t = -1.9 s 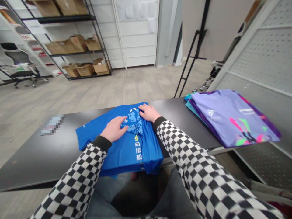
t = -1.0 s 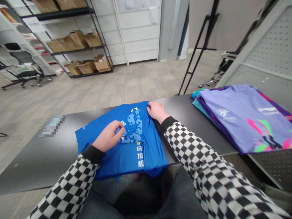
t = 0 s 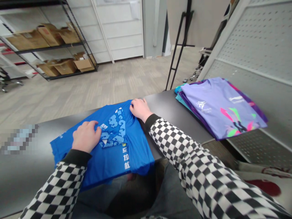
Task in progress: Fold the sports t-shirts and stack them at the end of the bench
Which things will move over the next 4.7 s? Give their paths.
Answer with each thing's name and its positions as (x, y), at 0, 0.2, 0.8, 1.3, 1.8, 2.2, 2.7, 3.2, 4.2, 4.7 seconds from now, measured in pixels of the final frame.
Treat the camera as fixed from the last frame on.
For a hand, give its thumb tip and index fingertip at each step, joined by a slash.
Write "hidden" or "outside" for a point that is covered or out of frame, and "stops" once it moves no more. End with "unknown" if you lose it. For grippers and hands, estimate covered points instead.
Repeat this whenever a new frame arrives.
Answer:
left hand: (100, 125)/(99, 123) (110, 128)/(109, 121) (115, 140)/(123, 129) (125, 152)/(129, 150) (130, 162)/(130, 146) (131, 172)/(137, 164) (143, 190)/(137, 172) (149, 177)/(153, 172) (151, 181)/(153, 176) (146, 168)/(146, 183)
right hand: (130, 105)/(131, 106) (129, 108)/(128, 108) (126, 109)/(127, 103) (129, 108)/(128, 105) (130, 108)/(130, 103) (132, 106)/(130, 103) (125, 114)/(120, 112) (122, 110)/(124, 110) (121, 106)/(123, 107) (122, 106)/(123, 107)

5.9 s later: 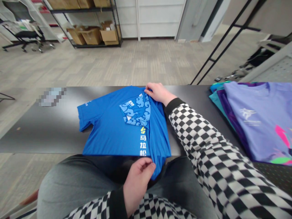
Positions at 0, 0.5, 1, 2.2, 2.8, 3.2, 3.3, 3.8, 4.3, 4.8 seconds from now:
left hand: (156, 162)/(155, 166) (165, 164)/(164, 165) (160, 167)/(152, 183) (152, 170)/(153, 175) (136, 116)/(137, 118) (127, 101)/(126, 102) (125, 100)/(123, 102) (128, 106)/(127, 100) (142, 117)/(140, 105) (118, 105)/(119, 99)
right hand: (145, 90)/(146, 91) (145, 87)/(145, 88) (145, 89)/(145, 89) (145, 86)/(145, 88) (147, 87)/(147, 91) (154, 85)/(151, 88) (154, 86)/(151, 88) (151, 86)/(151, 88) (146, 104)/(148, 94) (144, 110)/(154, 96)

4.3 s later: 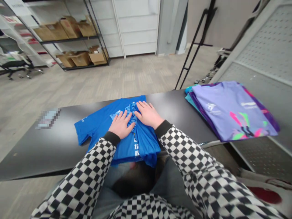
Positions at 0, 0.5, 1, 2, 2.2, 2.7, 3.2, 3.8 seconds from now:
blue sports t-shirt: (125, 135) (122, 134) (122, 136) (124, 135) (125, 133) (123, 125) (119, 134) (119, 137)
left hand: (134, 123)/(131, 113) (112, 116)/(112, 111) (129, 114)/(127, 107) (143, 102)/(142, 96) (143, 101)/(142, 95) (137, 134)/(139, 123) (141, 166)/(143, 161) (146, 164)/(144, 164)
right hand: (135, 111)/(136, 103) (134, 116)/(141, 104) (135, 116)/(141, 106) stops

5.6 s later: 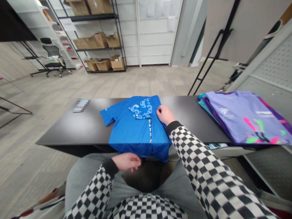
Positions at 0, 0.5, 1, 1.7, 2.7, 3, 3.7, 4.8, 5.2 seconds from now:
blue sports t-shirt: (136, 127) (138, 127) (141, 127) (146, 126) (144, 127) (147, 127) stops
right hand: (158, 110)/(157, 112) (165, 103)/(162, 105) (165, 104)/(162, 104) (160, 110)/(157, 106) (151, 118)/(147, 117) (133, 141)/(133, 142) (136, 138)/(134, 139) (142, 141)/(144, 147) (144, 155)/(144, 154)

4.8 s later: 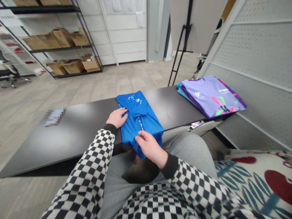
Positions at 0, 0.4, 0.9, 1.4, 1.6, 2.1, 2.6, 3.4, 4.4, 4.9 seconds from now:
left hand: (127, 114)/(128, 110) (131, 117)/(129, 109) (131, 116)/(128, 108) (145, 121)/(144, 112) (143, 116)/(146, 112) (148, 112)/(147, 107) (146, 111)/(144, 103) (144, 107)/(144, 101) (154, 151)/(152, 149) (148, 150)/(148, 154)
right hand: (135, 136)/(139, 141) (140, 150)/(139, 149) (146, 145)/(145, 146) (140, 143)/(139, 145) (141, 142)/(140, 146) (142, 143)/(139, 146) (146, 146)/(147, 151) (148, 150)/(147, 151) (154, 167)/(156, 166) (148, 171)/(151, 166)

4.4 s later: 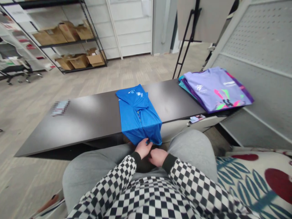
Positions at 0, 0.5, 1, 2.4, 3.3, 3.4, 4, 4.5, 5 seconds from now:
blue sports t-shirt: (138, 115) (137, 115) (135, 115) (139, 124) (139, 126) (140, 125) (139, 127) (137, 119) (137, 112)
left hand: (151, 143)/(150, 141) (146, 142)/(145, 146) (136, 144)/(135, 142) unknown
right hand: (150, 158)/(152, 156) (144, 160)/(147, 157) (162, 137)/(164, 136) (154, 150)/(155, 152) (172, 156)/(158, 147) (173, 155)/(157, 145) (165, 153)/(160, 149) (166, 129)/(155, 133) (157, 103)/(150, 104)

